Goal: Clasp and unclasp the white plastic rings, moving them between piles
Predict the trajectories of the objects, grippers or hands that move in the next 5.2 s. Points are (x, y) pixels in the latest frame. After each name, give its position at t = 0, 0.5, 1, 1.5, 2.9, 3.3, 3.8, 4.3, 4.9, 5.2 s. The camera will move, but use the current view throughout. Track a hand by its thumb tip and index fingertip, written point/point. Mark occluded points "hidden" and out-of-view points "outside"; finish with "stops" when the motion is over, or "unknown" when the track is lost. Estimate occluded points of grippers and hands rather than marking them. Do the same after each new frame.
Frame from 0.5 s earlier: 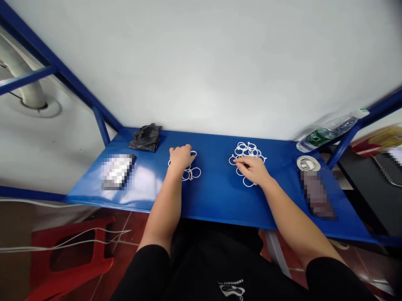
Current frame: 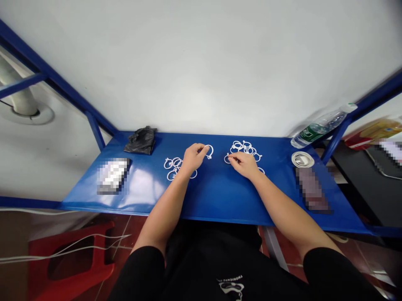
white plastic ring: (208, 150) (221, 160) (229, 161) hidden hidden hidden hidden hidden hidden hidden
white plastic ring: hidden hidden hidden hidden (223, 169) (224, 166) (241, 155) hidden hidden hidden
white plastic ring: hidden hidden hidden hidden hidden hidden hidden (183, 148) (224, 161) (225, 160)
white plastic ring: hidden hidden hidden hidden hidden hidden hidden (188, 155) (205, 145) (205, 145)
left hand: (208, 147)/(207, 153) (223, 158)/(225, 150) (229, 162)/(232, 163) (189, 156)/(186, 156) (225, 162)/(223, 166) (219, 158)/(217, 158) (180, 158)/(171, 152) (184, 148)/(186, 144) (226, 161)/(225, 158) (225, 159)/(223, 156)
right hand: (228, 160)/(225, 160) (226, 161)/(227, 167) (230, 160)/(232, 169) (240, 154)/(241, 163) (226, 162)/(226, 166) (228, 160)/(230, 164) (239, 151)/(241, 158) (234, 155)/(236, 161) (223, 167)/(224, 167) (225, 162)/(223, 161)

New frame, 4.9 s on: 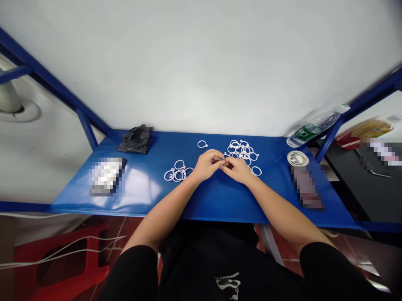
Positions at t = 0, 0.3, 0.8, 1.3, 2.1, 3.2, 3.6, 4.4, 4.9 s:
white plastic ring: (222, 161) (222, 160) (222, 161) (227, 151) hidden hidden hidden hidden hidden
white plastic ring: (202, 144) (202, 144) (202, 144) (202, 144) (219, 154) (220, 154) (224, 158) (222, 159) hidden
left hand: (224, 161)/(222, 158) (222, 158)/(220, 155) (223, 160)/(223, 161) (214, 154)/(215, 150) (219, 160)/(223, 158) (220, 159)/(220, 160) (225, 161)/(226, 155) (219, 162)/(218, 157) (181, 154)/(172, 153)
right hand: (220, 166)/(221, 166) (223, 161)/(220, 161) (224, 160)/(220, 161) (230, 154)/(228, 152) (226, 159)/(223, 156) (225, 159)/(222, 155) (227, 159)/(224, 158) (226, 159)/(221, 156) (226, 160)/(222, 155)

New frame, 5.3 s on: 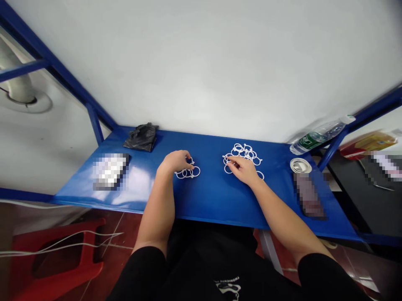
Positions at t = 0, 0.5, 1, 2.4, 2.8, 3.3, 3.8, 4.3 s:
white plastic ring: (189, 161) (200, 153) (201, 153) hidden hidden hidden hidden hidden
white plastic ring: hidden hidden hidden (194, 161) (196, 156) (227, 163) (229, 163) (229, 167)
left hand: (193, 168)/(190, 161) (202, 152)/(203, 149) (202, 153)/(203, 152) (197, 150)/(192, 154) (196, 153)/(194, 154) (228, 163)/(226, 165) (228, 165)/(231, 165) (228, 162)/(227, 165)
right hand: (229, 163)/(225, 158) (229, 163)/(225, 158) (229, 164)/(225, 160) (244, 156)/(248, 166) (236, 160)/(237, 167) (230, 163)/(226, 163) stops

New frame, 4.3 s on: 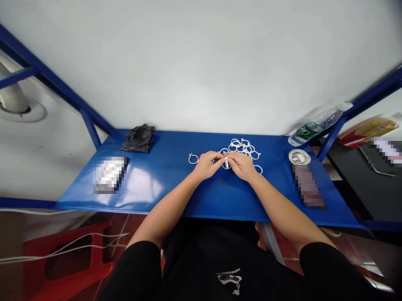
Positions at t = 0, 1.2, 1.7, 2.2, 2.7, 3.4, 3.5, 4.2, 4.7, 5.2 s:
white plastic ring: (193, 159) (218, 161) (226, 166) (226, 167) (225, 167) (226, 166) (226, 166) hidden hidden hidden
white plastic ring: (203, 162) (203, 162) (203, 162) (203, 162) (203, 162) (203, 162) (203, 162) (203, 162) (202, 158) (211, 154)
left hand: (226, 158)/(224, 161) (219, 156)/(219, 157) (225, 161)/(225, 164) (224, 161)/(223, 164) (224, 161)/(222, 164) (225, 161)/(224, 163) (225, 161)/(224, 163) (208, 153)/(207, 150) (205, 161)/(207, 160) (214, 155)/(214, 151)
right hand: (228, 159)/(222, 158) (227, 159)/(224, 155) (227, 158)/(224, 159) (226, 158)/(224, 161) (225, 159)/(223, 161) (226, 159)/(225, 160) (226, 159)/(225, 160) (243, 147)/(244, 152) (229, 157)/(230, 159) (225, 161)/(224, 160)

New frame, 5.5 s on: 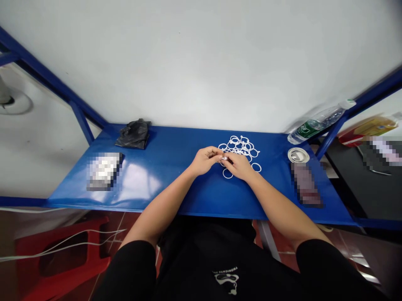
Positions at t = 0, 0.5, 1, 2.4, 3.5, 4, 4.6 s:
white plastic ring: hidden hidden hidden (213, 152) (222, 155) hidden hidden
pile of white plastic rings: (240, 150) (240, 150) (240, 150) (240, 150) (240, 150) (224, 160) (218, 157)
left hand: (224, 157)/(222, 155) (224, 157)/(223, 153) (226, 163)/(225, 159) (208, 153)/(209, 152) (219, 157)/(219, 157) (233, 185)/(233, 156) (222, 165)/(218, 148)
right hand: (222, 160)/(220, 160) (225, 158)/(219, 157) (227, 161)/(220, 163) (229, 154)/(227, 148) (228, 154)/(229, 142) (230, 150)/(229, 142) (231, 175)/(229, 145)

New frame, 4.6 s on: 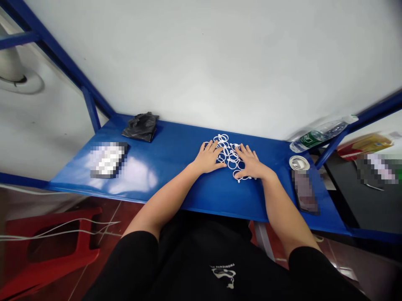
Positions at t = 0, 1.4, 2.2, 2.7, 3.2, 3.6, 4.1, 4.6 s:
left hand: (226, 165)/(223, 148) (225, 161)/(219, 142) (225, 170)/(220, 144) (223, 164)/(220, 146) (220, 163)/(219, 145) (221, 161)/(218, 144) (222, 159)/(217, 143) (228, 169)/(220, 145)
right hand: (234, 176)/(234, 147) (238, 154)/(245, 162) (233, 162)/(236, 165) (226, 168)/(227, 167) (224, 168)/(221, 159) (222, 167)/(217, 160) (225, 171)/(231, 169) (231, 163)/(236, 143)

